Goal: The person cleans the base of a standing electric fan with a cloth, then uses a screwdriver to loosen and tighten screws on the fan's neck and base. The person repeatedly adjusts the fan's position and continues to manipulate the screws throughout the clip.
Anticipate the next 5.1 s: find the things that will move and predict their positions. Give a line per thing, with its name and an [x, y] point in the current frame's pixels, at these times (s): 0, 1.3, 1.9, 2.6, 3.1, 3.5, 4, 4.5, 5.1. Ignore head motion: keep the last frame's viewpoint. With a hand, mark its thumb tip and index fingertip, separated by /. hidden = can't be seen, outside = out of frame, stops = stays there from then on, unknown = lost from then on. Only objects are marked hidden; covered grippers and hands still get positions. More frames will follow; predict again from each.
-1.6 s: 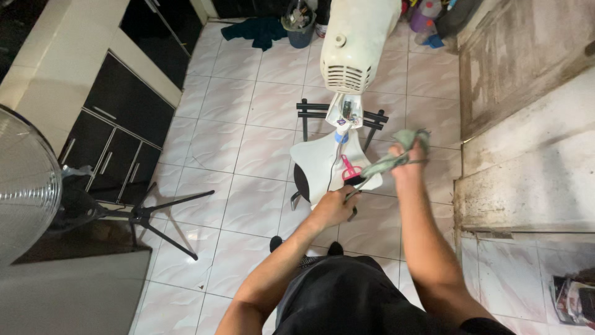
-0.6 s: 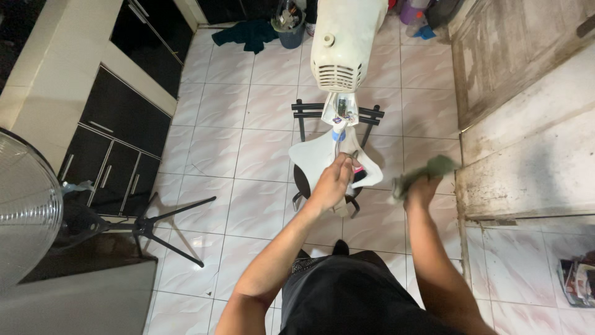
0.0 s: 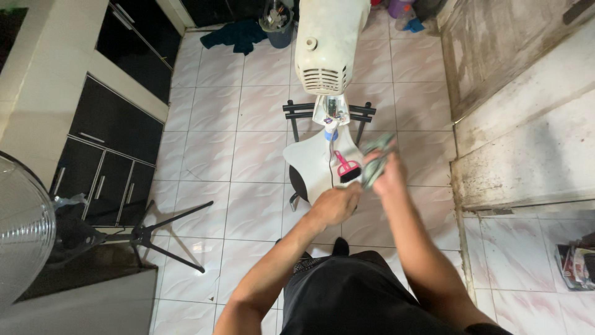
green cleaning cloth: [376, 158] [374, 161] [375, 161] [331, 163] [348, 163] [323, 167] [321, 158] [363, 157] [339, 173]
grey power cord: [358, 184] [363, 179] [349, 215] [332, 188] [303, 155] [291, 181] [303, 179] [289, 152] [278, 139]
white plastic fan neck cover: [330, 203] [330, 203] [330, 203] [330, 203] [357, 198] [350, 205] [383, 172] [309, 186] [333, 175]
left hand: [356, 194]/[357, 189] [370, 184]/[370, 184] [334, 165]/[341, 159] [310, 140]/[321, 154] [174, 132]/[185, 129] [306, 184]/[305, 178] [320, 178]/[316, 177] [278, 151]/[274, 167] [224, 123]/[232, 151]
right hand: [391, 143]/[381, 146] [387, 168]/[386, 163] [374, 170]/[371, 171] [332, 175]/[325, 157] [351, 171]/[345, 156] [336, 180]/[326, 162] [334, 174]/[327, 154] [361, 170]/[358, 155] [341, 176]/[339, 165]

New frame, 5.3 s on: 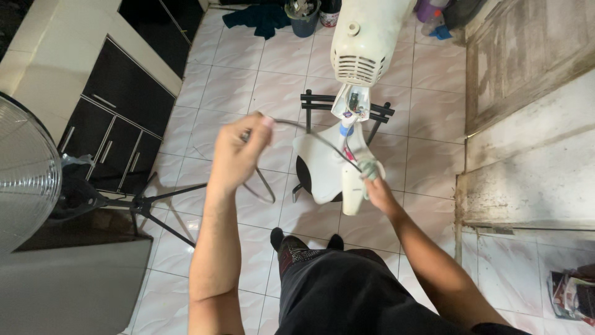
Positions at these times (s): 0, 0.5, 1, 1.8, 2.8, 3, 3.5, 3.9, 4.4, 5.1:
green cleaning cloth: [370, 170] [340, 159] [378, 180] [340, 192] [370, 201] [420, 190] [345, 187] [384, 181] [339, 142] [386, 146]
grey power cord: [302, 128] [331, 140] [340, 155] [317, 215] [343, 191] [347, 189] [324, 154] [242, 171] [312, 149] [327, 140]
white plastic fan neck cover: [352, 191] hidden hidden [352, 170] stops
left hand: [269, 121]/[268, 140] [325, 127]/[321, 140] [313, 149]/[310, 153] [296, 231]/[295, 227] [308, 211]/[301, 215] [329, 177]/[323, 180] [290, 119]/[311, 133] [58, 170]/[95, 165] [268, 132]/[297, 134] [273, 140]/[279, 147]
right hand: [363, 176]/[362, 164] [340, 165]/[338, 150] [378, 176]/[371, 180] [337, 182]/[329, 183] [374, 205]/[370, 195] [415, 196]/[423, 183] [350, 192]/[345, 178] [395, 186]/[390, 172] [345, 147]/[340, 136] [388, 150]/[392, 142]

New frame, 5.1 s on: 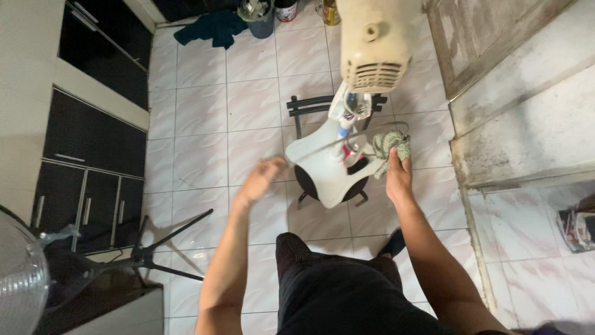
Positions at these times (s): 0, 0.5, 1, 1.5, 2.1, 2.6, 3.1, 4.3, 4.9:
green cleaning cloth: [391, 146] [381, 156] [407, 165] [403, 163] [354, 182] [399, 173] [380, 148] [380, 163] [380, 163]
grey power cord: [325, 147] [354, 175] [383, 157] [371, 193] [344, 183] [333, 169] [333, 199] stops
white plastic fan neck cover: [366, 170] [371, 181] [378, 163] [380, 159] [366, 139] [366, 139] [366, 139] [366, 139] hidden
left hand: [277, 168]/[283, 172] [361, 166]/[350, 159] [347, 169]/[347, 167] [343, 170]/[343, 170] [344, 164]/[350, 180] [290, 158]/[296, 176] [324, 134]/[325, 142] [374, 169]/[361, 151] [454, 324]/[471, 316]
right hand: [395, 150]/[396, 140] [386, 164]/[381, 155] [413, 167]/[406, 164] [408, 163]/[395, 161] [369, 192]/[366, 179] [401, 182]/[400, 180] [388, 148]/[387, 143] [393, 179]/[398, 163] outside

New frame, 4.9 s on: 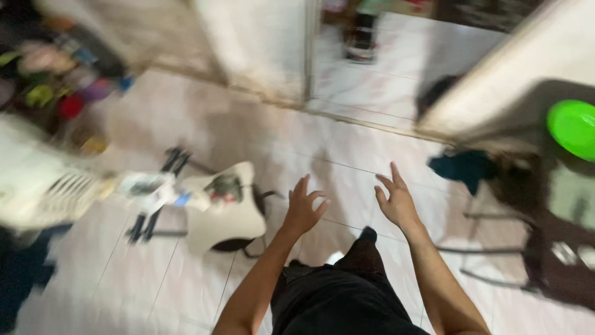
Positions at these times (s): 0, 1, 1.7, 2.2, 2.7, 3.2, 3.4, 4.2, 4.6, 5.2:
black-handled screwdriver: hidden [570, 173] outside outside outside [444, 125] [363, 186] [263, 217] [220, 188] [219, 188]
left hand: [328, 200]/[321, 186] [549, 161]/[547, 158] [565, 94]/[570, 95] [572, 97]/[572, 96] [556, 44]/[558, 45] [315, 194]/[313, 186] [263, 251]/[260, 245] [188, 215]/[190, 211] [177, 200]/[182, 198] [171, 196]/[175, 194]
right hand: [379, 185]/[380, 167] [569, 179]/[577, 180] outside outside outside [451, 134]/[439, 132] [372, 180]/[358, 184] [270, 217]/[260, 218] [229, 186]/[224, 190] [226, 184]/[222, 189]

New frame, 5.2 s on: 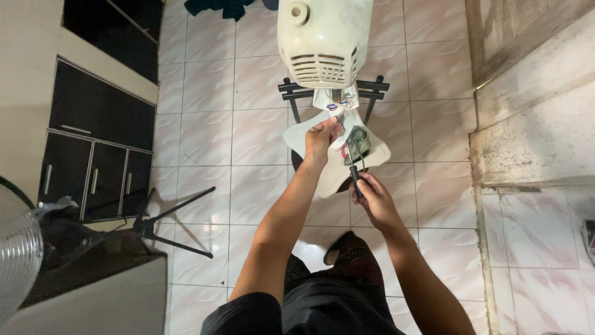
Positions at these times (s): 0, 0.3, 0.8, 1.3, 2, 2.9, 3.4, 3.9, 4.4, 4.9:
black-handled screwdriver: [354, 174] [344, 156] [312, 149] [306, 151] [295, 152] [299, 142] [313, 150] [307, 145] [318, 154] [311, 149]
small metal screw: [336, 119] [332, 120] [323, 127] [323, 131] [323, 133] [320, 132] hidden hidden hidden hidden
left hand: [333, 120]/[336, 121] [327, 119]/[331, 122] [319, 128]/[324, 130] [317, 130]/[322, 132] [318, 132]/[324, 134] [314, 134]/[322, 135] [295, 114]/[305, 117] [292, 95]/[306, 83] [292, 105]/[306, 85] [291, 104]/[307, 85]
right hand: [361, 183]/[354, 178] [346, 172]/[345, 165] [310, 160]/[319, 153] [302, 160]/[310, 154] [291, 159]/[297, 151] [295, 154]/[301, 152] [309, 155]/[316, 158] [307, 154]/[313, 155] [313, 166]/[322, 167] [307, 160]/[316, 161]

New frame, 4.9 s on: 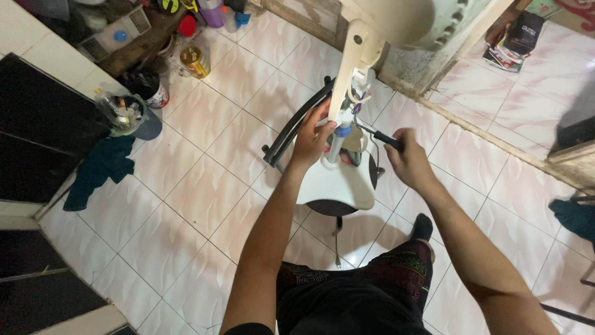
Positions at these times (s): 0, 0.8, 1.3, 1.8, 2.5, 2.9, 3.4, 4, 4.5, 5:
right hand: [389, 144]/[395, 137] [386, 140]/[383, 141] [395, 136]/[387, 141] [388, 141]/[388, 143] [382, 140]/[385, 138] [393, 142]/[392, 136] [391, 154]/[385, 145] [382, 154]/[388, 141] [384, 143]/[383, 144] [382, 152]/[383, 144]

